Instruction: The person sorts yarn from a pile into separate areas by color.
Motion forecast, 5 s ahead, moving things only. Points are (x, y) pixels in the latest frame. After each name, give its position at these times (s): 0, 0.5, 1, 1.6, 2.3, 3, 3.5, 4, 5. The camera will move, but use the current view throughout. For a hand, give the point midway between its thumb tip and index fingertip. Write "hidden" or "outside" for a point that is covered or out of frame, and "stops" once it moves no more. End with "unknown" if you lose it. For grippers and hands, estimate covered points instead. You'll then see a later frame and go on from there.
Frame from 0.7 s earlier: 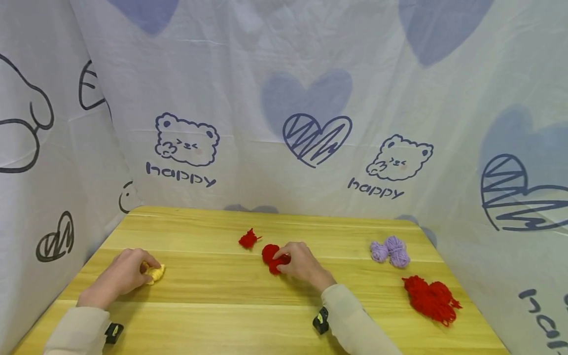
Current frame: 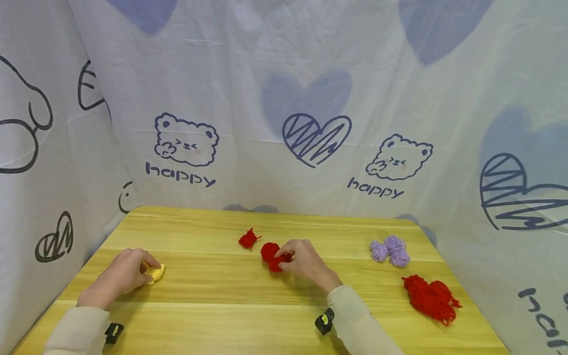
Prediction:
wound red yarn bundle: (274, 256) (279, 255) (286, 257) (294, 258) (306, 259) (320, 259) (328, 259) (336, 259) (354, 261)
right hand: (275, 257) (281, 256) (286, 257) (294, 260) (305, 260) (320, 259) (327, 260) (334, 258) (353, 261)

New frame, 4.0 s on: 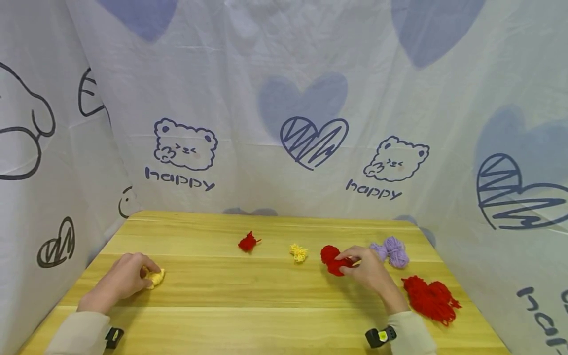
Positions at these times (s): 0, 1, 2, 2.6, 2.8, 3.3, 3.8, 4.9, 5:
wound red yarn bundle: (335, 260) (353, 262) (373, 270) (385, 278) (387, 279) (395, 283) (399, 287) (403, 294) (404, 294)
right hand: (333, 260) (352, 263) (369, 271) (380, 278) (382, 279) (389, 282) (392, 286) (398, 292) (398, 292)

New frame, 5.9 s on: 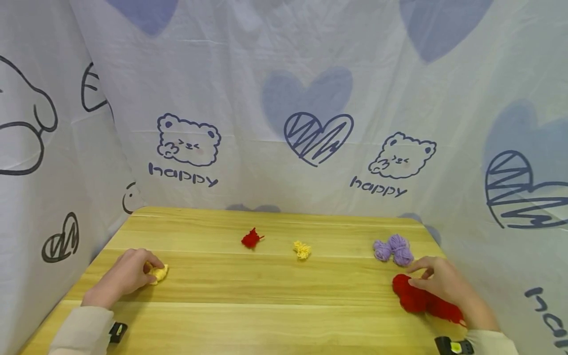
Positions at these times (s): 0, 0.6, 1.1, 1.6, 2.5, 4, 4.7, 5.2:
right hand: (398, 272) (358, 251) (330, 245) (313, 242) (290, 241) (256, 240) (248, 243) (245, 249)

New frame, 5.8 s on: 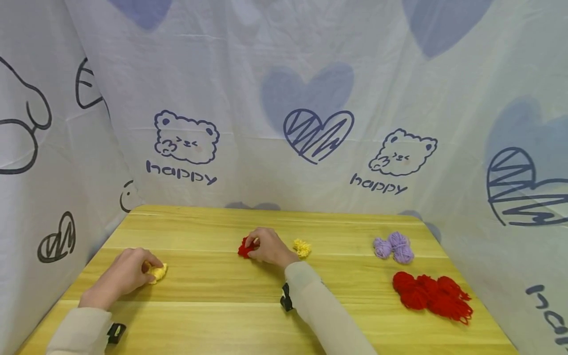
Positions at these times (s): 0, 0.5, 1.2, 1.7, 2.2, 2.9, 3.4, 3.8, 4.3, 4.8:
small red yarn tuft: (247, 248) (247, 249) (250, 248) (256, 249) (268, 248) (286, 248) (298, 250) (305, 252) (319, 256) (331, 258)
right hand: (247, 248) (247, 248) (249, 248) (255, 249) (268, 248) (285, 248) (296, 250) (304, 252) (317, 254) (328, 257)

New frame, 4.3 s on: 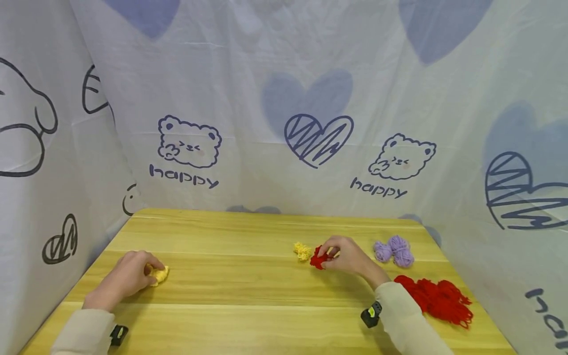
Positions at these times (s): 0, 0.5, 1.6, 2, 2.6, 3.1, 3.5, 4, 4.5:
small red yarn tuft: (319, 258) (332, 261) (355, 270) (361, 274) (370, 277) (376, 282) (378, 284) (380, 286) (384, 288)
right hand: (317, 257) (329, 260) (351, 268) (356, 271) (364, 275) (369, 279) (371, 283) (371, 283) (375, 285)

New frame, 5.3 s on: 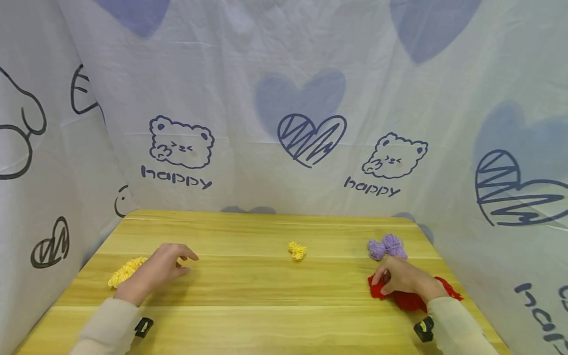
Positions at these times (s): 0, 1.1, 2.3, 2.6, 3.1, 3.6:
small yellow yarn tuft: (296, 250) (296, 250) (298, 251) (297, 256) (295, 260) (291, 262)
left hand: (198, 262) (260, 253) (300, 248) (297, 251) (295, 256) (290, 256)

